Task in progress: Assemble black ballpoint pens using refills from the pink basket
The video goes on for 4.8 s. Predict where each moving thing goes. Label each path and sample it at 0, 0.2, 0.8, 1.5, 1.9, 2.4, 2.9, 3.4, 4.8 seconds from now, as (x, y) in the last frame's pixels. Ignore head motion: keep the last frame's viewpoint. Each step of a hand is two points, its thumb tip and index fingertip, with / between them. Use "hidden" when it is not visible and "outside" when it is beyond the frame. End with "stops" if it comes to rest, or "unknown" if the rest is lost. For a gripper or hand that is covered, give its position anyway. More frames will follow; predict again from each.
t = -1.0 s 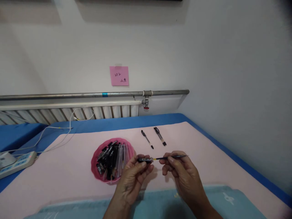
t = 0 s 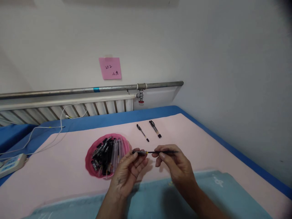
black and clear pen cap: (141, 153) (141, 153) (143, 153) (143, 154) (140, 152) (139, 156) (139, 171) (140, 209) (144, 216)
thin black pen refill: (162, 152) (160, 150) (160, 149) (157, 152) (165, 148) (185, 178) (189, 188) stops
left hand: (138, 153)/(138, 150) (138, 152)/(139, 150) (141, 153)/(141, 150) (139, 152)/(140, 150) (138, 151)/(138, 148) (137, 151)/(137, 148) (138, 166)/(137, 162) (135, 201)/(134, 194) (143, 211)/(140, 200)
right hand: (161, 152)/(160, 150) (162, 148)/(162, 147) (157, 147)/(157, 150) (157, 146)/(157, 151) (163, 143)/(162, 150) (184, 179)/(182, 176) outside outside outside

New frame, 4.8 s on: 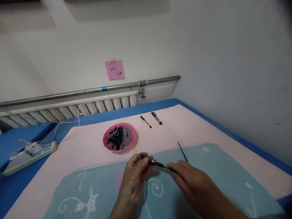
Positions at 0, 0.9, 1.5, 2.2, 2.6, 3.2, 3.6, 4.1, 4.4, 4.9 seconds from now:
black and clear pen cap: (150, 160) (148, 163) (144, 168) (145, 171) (145, 172) (145, 173) (145, 173) (145, 174) (130, 168) (136, 168)
black pen with clear barrel: (173, 171) (165, 172) (160, 176) (162, 179) (162, 180) (162, 181) (162, 182) (162, 182) (167, 189) (160, 179)
left hand: (149, 156)/(147, 154) (142, 150)/(145, 152) (136, 146)/(140, 146) (137, 147)/(141, 147) (137, 148)/(141, 148) (137, 150)/(141, 148) (138, 149)/(141, 148) (138, 150)/(141, 149) (125, 149)/(123, 155) (128, 149)/(131, 150)
right hand: (176, 170)/(165, 167) (163, 170)/(160, 174) (155, 173)/(155, 180) (157, 176)/(158, 184) (157, 178)/(158, 186) (158, 179)/(158, 187) (158, 179)/(159, 187) (158, 179)/(158, 187) (165, 187)/(166, 195) (158, 178)/(158, 185)

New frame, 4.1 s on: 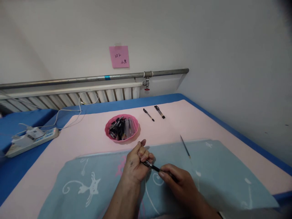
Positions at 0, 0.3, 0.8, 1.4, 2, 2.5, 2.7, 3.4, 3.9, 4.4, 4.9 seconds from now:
black and clear pen cap: (148, 164) (133, 158) (139, 158) (140, 160) (144, 161) (145, 162) (146, 162) (147, 164) (151, 166) (152, 167) (153, 168)
black pen with clear barrel: (166, 173) (172, 180) (164, 170) (165, 171) (162, 170) (162, 170) (162, 170) (161, 170) (167, 172) (169, 174) (171, 175)
left hand: (142, 141)/(145, 140) (128, 140)/(126, 146) (131, 140)/(134, 140) (133, 141)/(137, 140) (135, 141)/(139, 141) (136, 142)/(141, 142) (137, 142)/(141, 142) (138, 143)/(142, 143) (144, 143)/(148, 143) (147, 144)/(150, 144) (149, 145)/(152, 145)
right hand: (161, 170)/(160, 177) (168, 178)/(168, 185) (161, 169)/(161, 175) (162, 169)/(161, 175) (159, 169)/(158, 173) (159, 168)/(158, 172) (159, 168)/(158, 173) (156, 168)/(156, 175) (163, 171)/(162, 177) (165, 172)/(165, 179) (166, 173)/(167, 180)

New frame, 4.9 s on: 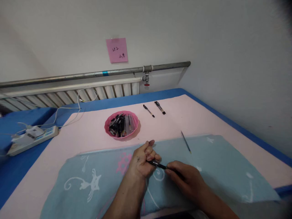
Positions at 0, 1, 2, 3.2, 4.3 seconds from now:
black and clear pen cap: (154, 164) (155, 164) (154, 155) stops
left hand: (149, 141)/(153, 141) (151, 141)/(154, 141) (149, 140)/(154, 141) (154, 159)/(155, 141) (154, 160)/(155, 142)
right hand: (167, 169)/(168, 176) (169, 170)/(169, 176) (174, 167)/(174, 176) (171, 169)/(171, 176) (169, 169)/(170, 178)

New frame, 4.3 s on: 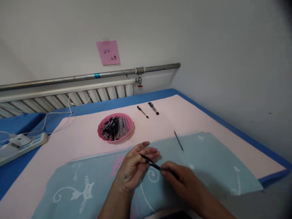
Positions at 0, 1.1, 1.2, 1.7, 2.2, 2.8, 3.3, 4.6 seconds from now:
black and clear pen cap: (147, 159) (142, 159) (141, 159) (143, 158) (142, 159) (141, 159) (139, 159) (143, 161)
black pen with clear barrel: (165, 171) (156, 171) (155, 171) (157, 170) (158, 172) (158, 173) (155, 172) (160, 177)
left hand: (148, 162)/(148, 144) (134, 143)/(139, 157) (134, 143)/(138, 157) (135, 140)/(138, 155) (134, 140)/(138, 155) (135, 140)/(137, 156) (133, 141)/(134, 156) (137, 142)/(137, 155)
right hand: (162, 169)/(164, 179) (153, 169)/(153, 177) (153, 169)/(153, 177) (154, 169)/(155, 177) (155, 170)/(155, 178) (155, 170)/(156, 179) (152, 170)/(153, 179) (157, 173)/(157, 181)

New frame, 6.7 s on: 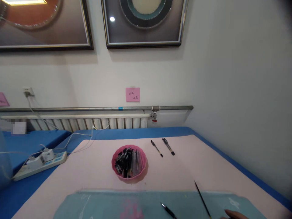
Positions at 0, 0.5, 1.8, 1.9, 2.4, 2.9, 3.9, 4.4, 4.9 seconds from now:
black and clear pen cap: hidden (198, 167) (175, 152) (175, 153) (169, 162) (169, 168) (154, 174) (156, 207) (164, 202)
black pen with clear barrel: (171, 213) (171, 213) (171, 213) (171, 213) (171, 213) (171, 213) outside outside outside

